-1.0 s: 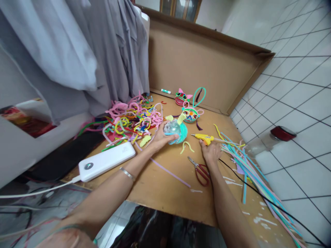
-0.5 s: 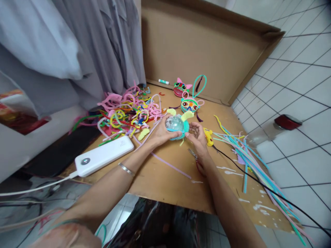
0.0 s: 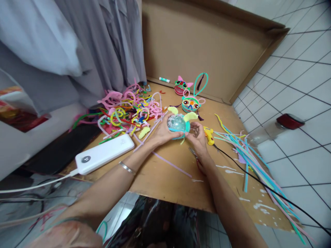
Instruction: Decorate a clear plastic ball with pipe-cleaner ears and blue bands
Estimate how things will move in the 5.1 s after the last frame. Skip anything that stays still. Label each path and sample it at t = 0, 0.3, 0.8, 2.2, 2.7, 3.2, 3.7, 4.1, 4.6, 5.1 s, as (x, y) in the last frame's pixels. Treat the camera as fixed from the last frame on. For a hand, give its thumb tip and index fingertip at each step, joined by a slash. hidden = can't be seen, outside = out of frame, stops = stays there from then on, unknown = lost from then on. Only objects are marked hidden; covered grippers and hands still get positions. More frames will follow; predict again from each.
clear plastic ball with yellow ears and blue bands: (178, 125) (178, 126) (178, 126) (191, 124) (191, 124) (189, 125) stops
left hand: (181, 135)/(173, 115) (182, 135)/(174, 115) (182, 136)/(174, 116) (179, 128)/(176, 122) (179, 126)/(177, 125) (178, 135)/(179, 126) (179, 140)/(179, 127) (180, 131)/(176, 130) (176, 125)/(173, 124) (177, 124)/(175, 124)
right hand: (184, 132)/(192, 125) (184, 132)/(192, 125) (184, 133)/(192, 125) (202, 129)/(202, 124) (203, 130)/(204, 122) (200, 129)/(203, 124) (197, 128)/(200, 123) (197, 129)/(200, 124) (201, 129)/(203, 123) (200, 130)/(202, 124)

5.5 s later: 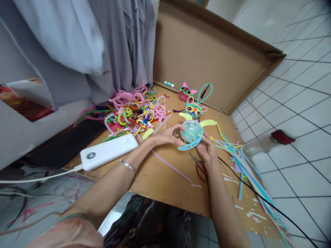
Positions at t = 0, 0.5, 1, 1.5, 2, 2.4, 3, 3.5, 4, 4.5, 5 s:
left hand: (183, 145)/(183, 132) (180, 145)/(185, 134) (183, 150)/(185, 134) (184, 138)/(184, 134) (182, 131)/(178, 130) (180, 131)/(175, 128) (184, 131)/(180, 129) (183, 130)/(182, 131) (184, 145)/(185, 128) (181, 154)/(189, 131) (187, 135)/(183, 133)

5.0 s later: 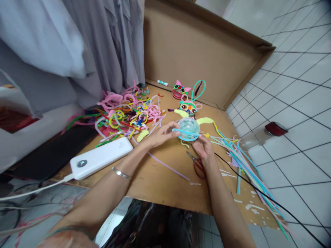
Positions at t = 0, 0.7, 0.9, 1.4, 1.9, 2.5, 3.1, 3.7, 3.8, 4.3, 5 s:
clear plastic ball with yellow ears and blue bands: (188, 129) (187, 130) (187, 130) (189, 131) (194, 134) (193, 136) (190, 131) stops
left hand: (182, 135)/(178, 132) (176, 131)/(172, 128) (177, 131)/(172, 128) (178, 134)/(174, 128) (180, 137)/(182, 124) (180, 137)/(180, 128) (179, 132)/(173, 128) (176, 132)/(175, 132) (175, 132)/(175, 132) (179, 130)/(174, 130) (179, 129)/(174, 130)
right hand: (197, 135)/(200, 132) (198, 136)/(200, 133) (198, 136)/(201, 134) (199, 138)/(201, 129) (201, 141)/(202, 130) (201, 141)/(202, 132) (200, 139)/(200, 128) stops

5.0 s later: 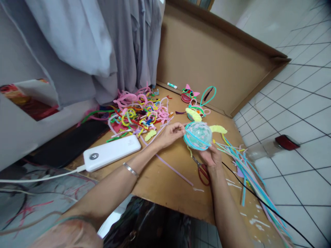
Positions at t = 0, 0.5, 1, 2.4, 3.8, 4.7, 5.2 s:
clear plastic ball with yellow ears and blue bands: (198, 136) (192, 134) (189, 134) (190, 134) (195, 135) (190, 138) (190, 138)
left hand: (187, 133)/(182, 134) (180, 132)/(176, 131) (182, 131)/(175, 129) (182, 132)/(174, 131) (184, 134)/(181, 131) (175, 139)/(182, 130) (176, 138)/(181, 129)
right hand: (207, 144)/(207, 134) (202, 143)/(205, 138) (199, 144)/(203, 138) (199, 142)/(202, 141) (204, 144)/(207, 137) (201, 145)/(202, 140) (203, 145)/(201, 139)

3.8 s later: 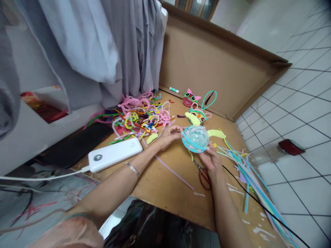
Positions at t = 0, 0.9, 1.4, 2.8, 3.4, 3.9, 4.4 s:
clear plastic ball with yellow ears and blue bands: (195, 138) (190, 141) (191, 141) (186, 139) (186, 138) stops
left hand: (185, 137)/(181, 134) (176, 142)/(182, 134) (177, 141)/(182, 132) (173, 140)/(183, 130) (175, 140)/(182, 130) (176, 138)/(178, 128) (177, 139)/(182, 128)
right hand: (205, 148)/(207, 141) (202, 149)/(203, 144) (203, 148)/(202, 143) (197, 145)/(201, 144) (199, 143)/(198, 142) (194, 143)/(194, 138) (193, 142)/(197, 140)

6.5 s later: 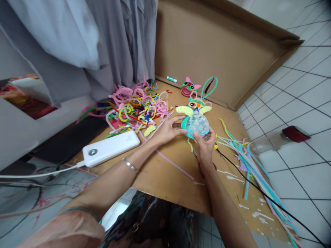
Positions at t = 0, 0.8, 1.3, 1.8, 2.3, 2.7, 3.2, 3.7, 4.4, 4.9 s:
clear plastic ball with yellow ears and blue bands: (196, 126) (194, 126) (189, 122) (190, 124) (191, 124) (192, 125) (192, 125) (192, 125) (191, 122) (188, 123)
left hand: (188, 132)/(187, 118) (185, 133)/(185, 116) (180, 126)/(184, 119) (182, 128)/(184, 121) (182, 128)/(186, 121) (185, 129)/(187, 120) (186, 130)/(188, 120) (187, 130)/(188, 119) (184, 129)/(188, 118) (177, 126)/(184, 117)
right hand: (194, 132)/(204, 126) (193, 133)/(203, 127) (208, 129)/(202, 123) (198, 132)/(202, 126) (199, 133)/(204, 126) (192, 133)/(203, 125) (193, 136)/(204, 127) (194, 136)/(204, 126) (197, 134)/(203, 122) (204, 129)/(202, 127)

